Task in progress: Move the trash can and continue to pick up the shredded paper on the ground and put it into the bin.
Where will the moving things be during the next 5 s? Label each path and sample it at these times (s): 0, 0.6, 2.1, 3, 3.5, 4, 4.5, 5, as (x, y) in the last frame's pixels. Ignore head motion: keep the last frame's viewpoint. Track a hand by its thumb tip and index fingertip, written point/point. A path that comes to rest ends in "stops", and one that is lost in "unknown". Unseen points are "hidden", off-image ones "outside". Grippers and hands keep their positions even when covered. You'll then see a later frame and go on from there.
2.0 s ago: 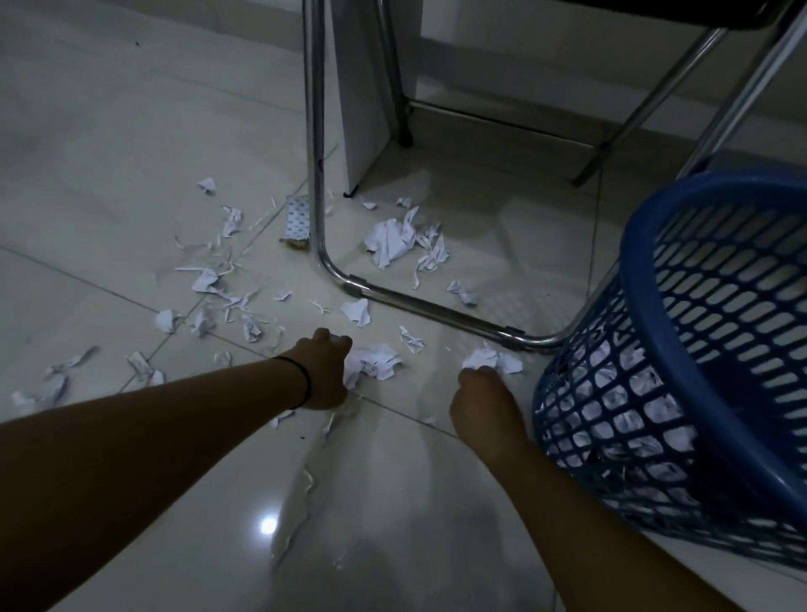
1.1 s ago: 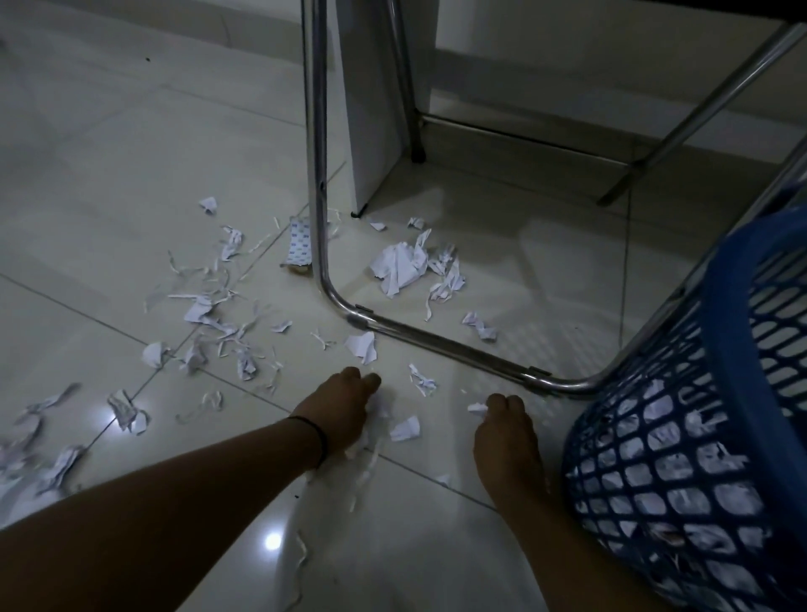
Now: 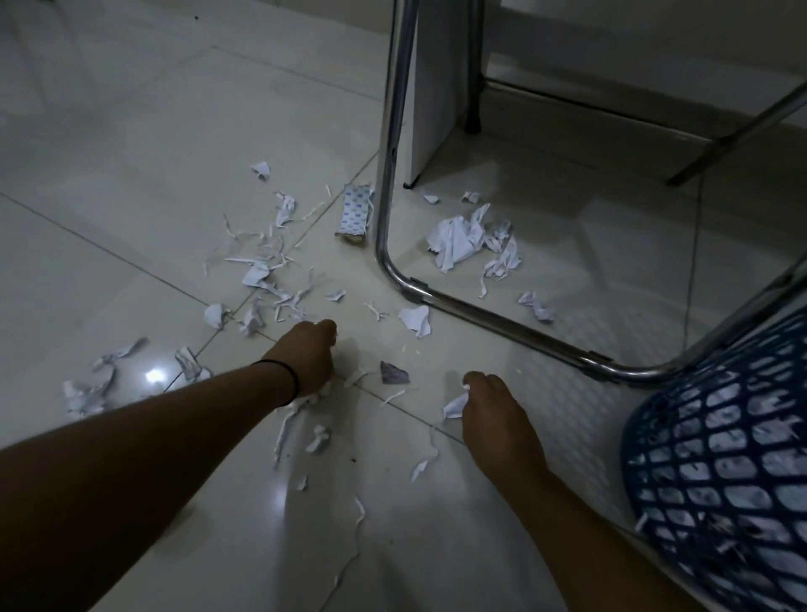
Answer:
printed paper cup: hidden (143, 517) (143, 517) (143, 517) (143, 517) (143, 517) (143, 517) (160, 476)
handful of crumpled paper scraps: (310, 396) (285, 334) hidden hidden outside hidden hidden hidden
handful of white paper shreds: (459, 403) (454, 398) hidden hidden outside hidden hidden hidden
left hand: (315, 351)/(328, 337) (271, 377)/(285, 339) unknown

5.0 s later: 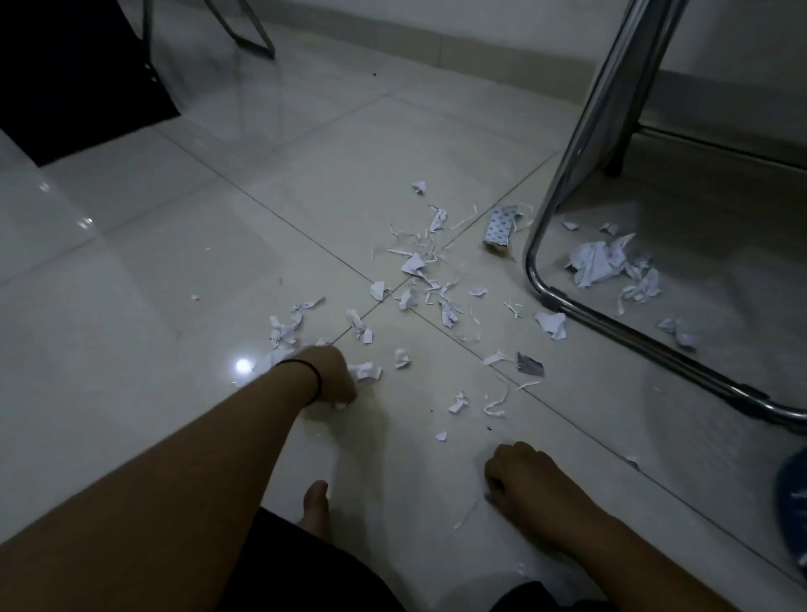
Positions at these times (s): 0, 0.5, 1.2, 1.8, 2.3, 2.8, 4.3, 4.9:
printed paper cup: (344, 391) (369, 361) (382, 397) (398, 364) (334, 413) hidden outside outside
small bunch of paper scraps: (526, 367) (525, 364) (493, 368) (473, 385) (456, 401) (416, 370) outside hidden
left hand: (342, 393)/(333, 389) (365, 312)/(364, 303) (432, 352)/(401, 352) (378, 318)/(385, 313) (365, 395)/(360, 366) (374, 441)/(351, 401) unknown
right hand: (481, 482)/(492, 488) (537, 383)/(525, 375) (497, 372)/(503, 374) (478, 376)/(494, 394) (459, 374)/(464, 379) (412, 374)/(424, 378) unknown

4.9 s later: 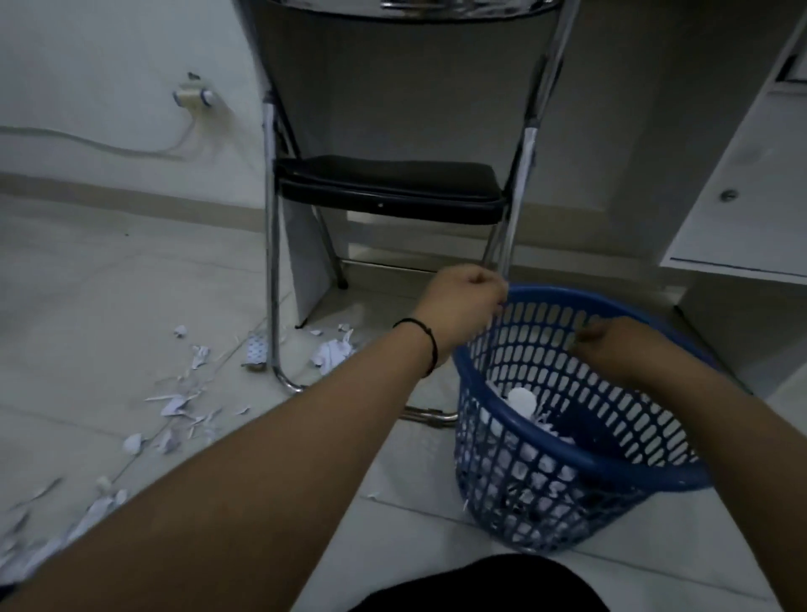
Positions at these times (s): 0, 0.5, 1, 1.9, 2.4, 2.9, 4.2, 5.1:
handful of torn paper pieces: (96, 514) (96, 514) (96, 514) (96, 514) (96, 514) (96, 514) (96, 514) (166, 489)
handful of white paper shreds: hidden hidden (388, 389) (388, 389) (388, 389) (377, 388) (312, 420) (257, 426)
left hand: (503, 289)/(511, 298) (248, 326)/(257, 334) (243, 458)/(212, 473) (229, 502)/(227, 502) (263, 456)/(284, 454) (248, 423)/(261, 444) (181, 447)/(159, 458) (191, 474)/(146, 480)
right hand: (567, 341)/(573, 336) (306, 316)/(313, 315) (332, 467)/(333, 458) (366, 498)/(369, 494) (251, 463)/(234, 451) (355, 386)/(364, 376) (296, 422)/(307, 427) (259, 431)/(250, 413)

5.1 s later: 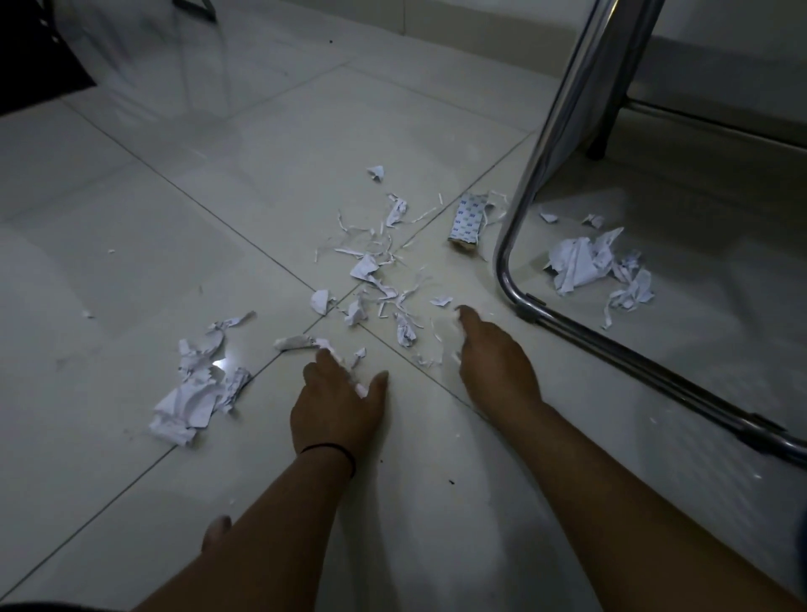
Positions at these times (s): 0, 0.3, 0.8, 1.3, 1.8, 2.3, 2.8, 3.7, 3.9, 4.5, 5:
large crumpled white paper: (584, 261) (584, 261) (584, 261) (584, 261) (584, 261) (584, 261) (584, 261) (584, 261) (584, 261) (598, 271) (591, 283)
handful of torn paper pieces: (352, 379) (353, 361) (342, 353) (300, 344) (298, 304) hidden hidden hidden hidden hidden hidden
handful of white paper shreds: (459, 331) (412, 323) (420, 327) (418, 344) (596, 355) hidden hidden hidden hidden hidden hidden
left hand: (380, 369)/(331, 353) (366, 367)/(357, 383) (348, 333)/(349, 359) (307, 340)/(307, 359) (318, 286)/(323, 318) unknown
right hand: (468, 345)/(459, 313) (395, 327)/(430, 313) (439, 359)/(436, 354) (426, 356)/(426, 359) (554, 341)/(582, 362) unknown

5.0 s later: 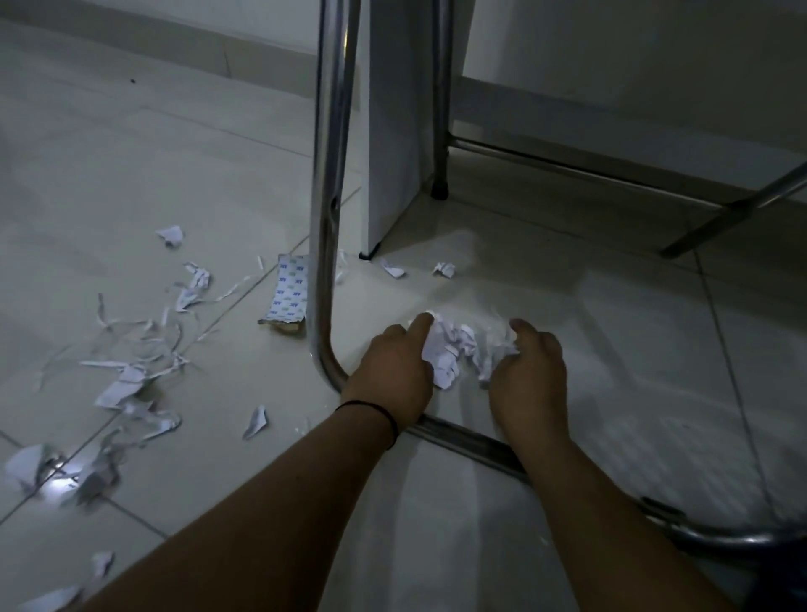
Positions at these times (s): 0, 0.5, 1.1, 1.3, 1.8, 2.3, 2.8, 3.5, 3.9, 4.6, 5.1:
large crumpled white paper: (448, 350) (441, 357) (453, 352) (487, 333) hidden hidden hidden hidden hidden hidden hidden
left hand: (418, 357)/(424, 312) (450, 358)/(429, 335) (438, 350)/(443, 349) (473, 324)/(492, 346) unknown
right hand: (517, 355)/(516, 317) (457, 347)/(467, 364) (499, 356)/(493, 325) (511, 339)/(501, 357) unknown

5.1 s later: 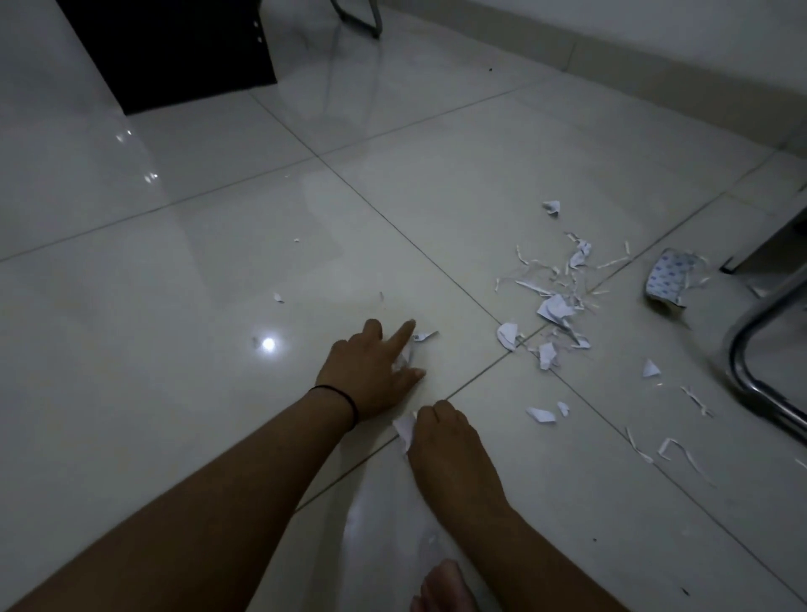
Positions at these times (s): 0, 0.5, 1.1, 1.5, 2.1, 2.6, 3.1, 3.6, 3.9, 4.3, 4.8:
bunch of torn paper strips: (406, 353) (461, 369) (532, 389) (540, 395) (554, 404) (750, 359) hidden hidden hidden hidden hidden
bunch of folded paper scraps: (406, 429) (550, 425) hidden hidden (749, 442) outside hidden hidden hidden hidden hidden
left hand: (421, 367)/(408, 319) (414, 347)/(423, 336) (533, 385)/(528, 381) (558, 413)/(533, 403) (573, 398)/(550, 399) outside/(763, 407) unknown
right hand: (400, 457)/(414, 451) (549, 425)/(531, 434) (707, 439)/(700, 461) (647, 432)/(668, 446) (734, 425)/(728, 445) outside unknown

